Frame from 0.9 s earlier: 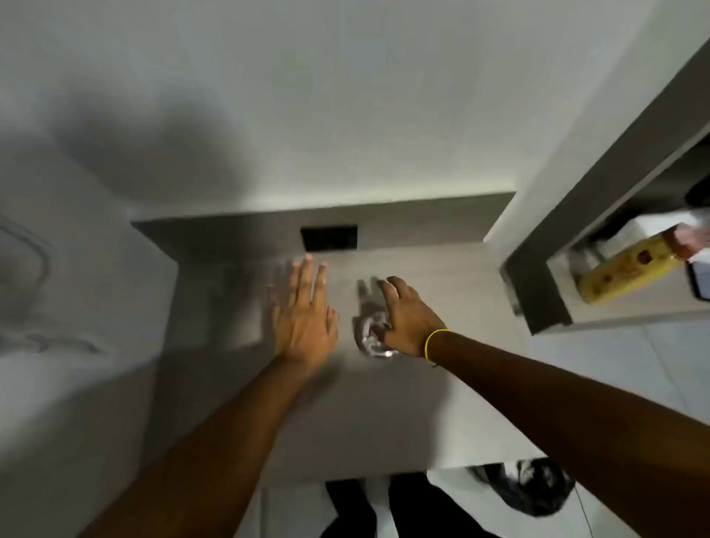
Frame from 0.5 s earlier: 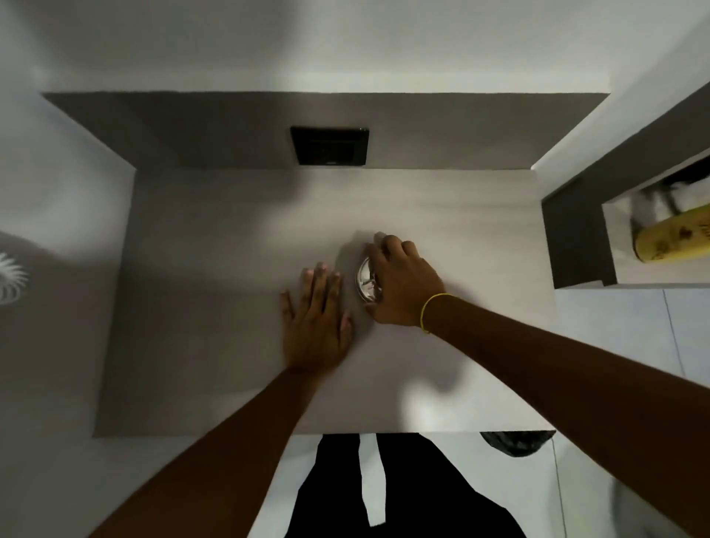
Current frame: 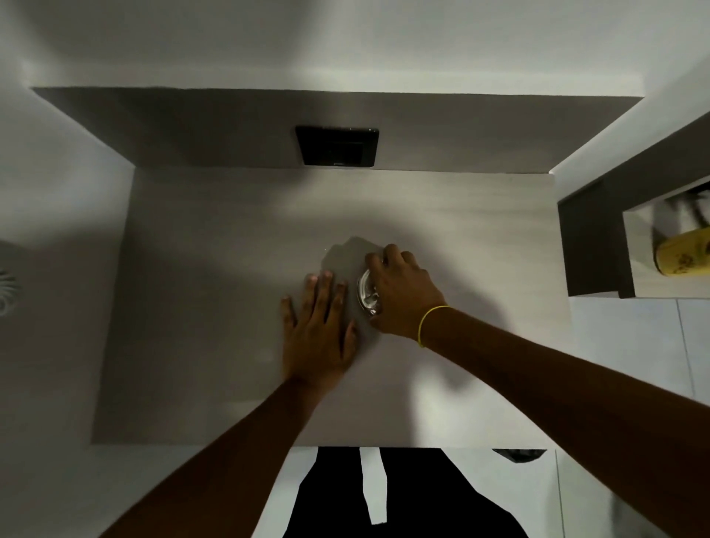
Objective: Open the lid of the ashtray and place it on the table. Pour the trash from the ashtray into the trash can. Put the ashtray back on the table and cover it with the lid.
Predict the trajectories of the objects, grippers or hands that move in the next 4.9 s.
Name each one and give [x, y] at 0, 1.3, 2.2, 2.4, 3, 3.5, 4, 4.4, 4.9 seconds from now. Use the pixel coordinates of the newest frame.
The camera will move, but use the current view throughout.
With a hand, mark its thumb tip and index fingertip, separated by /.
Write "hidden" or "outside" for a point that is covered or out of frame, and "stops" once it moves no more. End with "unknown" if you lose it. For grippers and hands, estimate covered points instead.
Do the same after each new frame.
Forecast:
round steel ashtray lid with center hole: [380, 291] [459, 262] stops
round steel ashtray bowl: hidden [386, 288] [595, 389] [650, 454] [565, 433] [558, 429] [551, 425] [546, 423] [640, 457]
left hand: [349, 321]/[336, 282] [348, 319]/[334, 282] [499, 414]/[523, 388] [512, 406]/[536, 388] [506, 405]/[540, 390] [509, 404]/[541, 390] [509, 404]/[545, 392] [507, 405]/[539, 390] [505, 398]/[522, 360]
right hand: [372, 323]/[371, 263] [436, 283]/[461, 252] [614, 412]/[625, 407] [660, 486]/[676, 476] [569, 445]/[588, 411] [549, 428]/[547, 394] [544, 423]/[543, 395] [559, 428]/[575, 424] [646, 484]/[665, 492]

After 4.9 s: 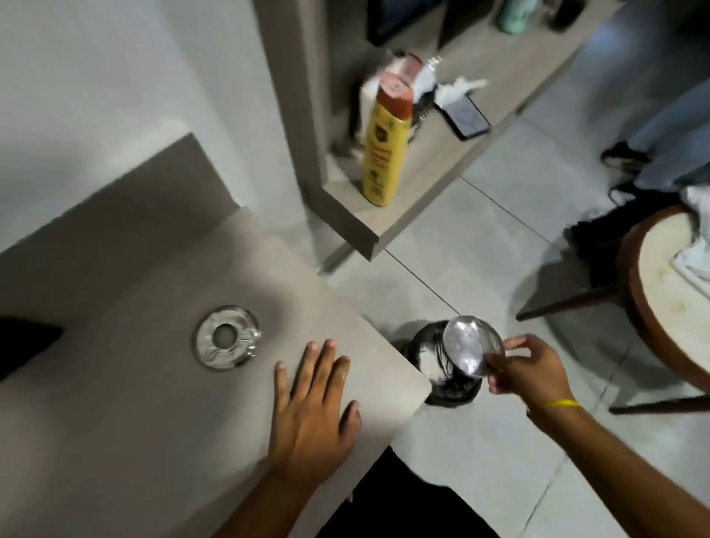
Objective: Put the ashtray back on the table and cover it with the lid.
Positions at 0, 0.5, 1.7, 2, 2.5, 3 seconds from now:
round steel ashtray lid with center hole: [226, 337] [226, 337] [224, 350] [189, 384] [170, 426] [173, 426]
round steel ashtray bowl: [473, 346] [228, 404] [172, 423] [172, 423] hidden hidden
left hand: [350, 408]/[339, 363] [176, 476]/[123, 452] [155, 500]/[103, 482] [156, 501]/[103, 481] [154, 500]/[101, 481] [157, 500]/[109, 479]
right hand: [491, 362]/[505, 355] [254, 398]/[265, 387] [229, 390]/[189, 345] [183, 434]/[153, 371] [179, 468]/[132, 419] [188, 458]/[128, 420]

